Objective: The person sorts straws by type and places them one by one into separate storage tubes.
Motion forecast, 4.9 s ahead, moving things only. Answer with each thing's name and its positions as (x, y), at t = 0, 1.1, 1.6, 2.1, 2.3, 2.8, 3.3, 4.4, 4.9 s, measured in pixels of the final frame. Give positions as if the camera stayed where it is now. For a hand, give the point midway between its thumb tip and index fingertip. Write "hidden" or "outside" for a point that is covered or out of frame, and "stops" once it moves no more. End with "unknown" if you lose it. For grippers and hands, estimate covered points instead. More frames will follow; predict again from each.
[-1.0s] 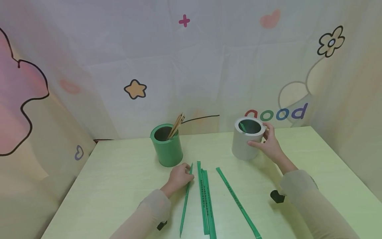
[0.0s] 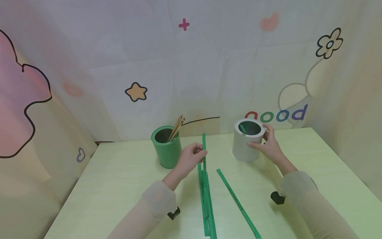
green wrapped straw: (205, 174) (221, 123) (220, 116) (233, 123) (233, 123) (239, 126) stops
left hand: (207, 149) (209, 114) (210, 109) (222, 116) (225, 119) (230, 126) (221, 132) (202, 154) (202, 166)

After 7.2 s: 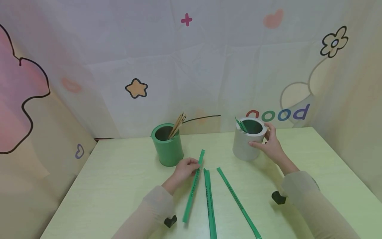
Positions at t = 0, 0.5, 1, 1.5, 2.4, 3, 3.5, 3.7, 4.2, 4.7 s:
green wrapped straw: (194, 186) (204, 192) (204, 192) (206, 190) (206, 175) (223, 137) (224, 118) (224, 115) (230, 117) (238, 124)
left hand: (201, 161) (205, 162) (210, 179) (209, 186) (213, 166) (222, 132) (222, 115) (223, 113) (227, 114) (236, 122)

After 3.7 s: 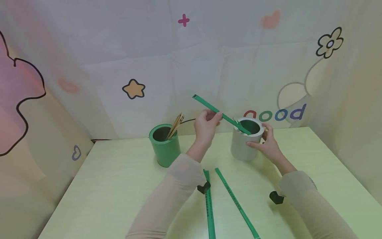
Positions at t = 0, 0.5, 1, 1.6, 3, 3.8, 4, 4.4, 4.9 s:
green wrapped straw: (222, 116) (228, 117) (235, 124) hidden hidden hidden hidden hidden hidden
green wrapped straw: (208, 205) (208, 205) (208, 205) (208, 205) (208, 205) (207, 205) (202, 206) (200, 206) (196, 206)
left hand: (221, 113) (225, 115) (233, 122) (228, 128) (205, 166) (206, 174) (204, 175) (204, 176) (203, 180)

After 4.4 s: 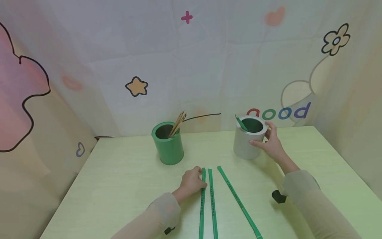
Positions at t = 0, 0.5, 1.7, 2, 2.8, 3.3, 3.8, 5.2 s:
green wrapped straw: (202, 204) (198, 204) (218, 161) (225, 138) (225, 117) (233, 120) (242, 124) hidden
left hand: (206, 174) (205, 178) (219, 140) (218, 120) (213, 110) (225, 114) (239, 122) (215, 140)

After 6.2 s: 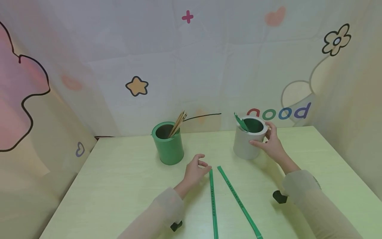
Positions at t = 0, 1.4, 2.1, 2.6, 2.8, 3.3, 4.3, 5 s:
green wrapped straw: (214, 204) (214, 205) (214, 204) (212, 204) (210, 204) (207, 203) (229, 139) (226, 108)
left hand: (209, 158) (214, 176) (214, 177) (213, 180) (212, 180) (210, 179) (218, 122) (217, 103)

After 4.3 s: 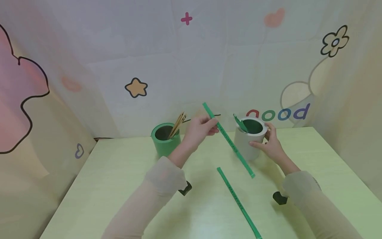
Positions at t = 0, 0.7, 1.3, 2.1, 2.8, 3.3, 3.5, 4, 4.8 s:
green wrapped straw: (229, 140) (225, 110) (234, 117) (238, 121) hidden hidden hidden hidden hidden
left hand: (218, 123) (216, 104) (229, 112) (231, 128) (226, 157) (227, 166) (228, 167) stops

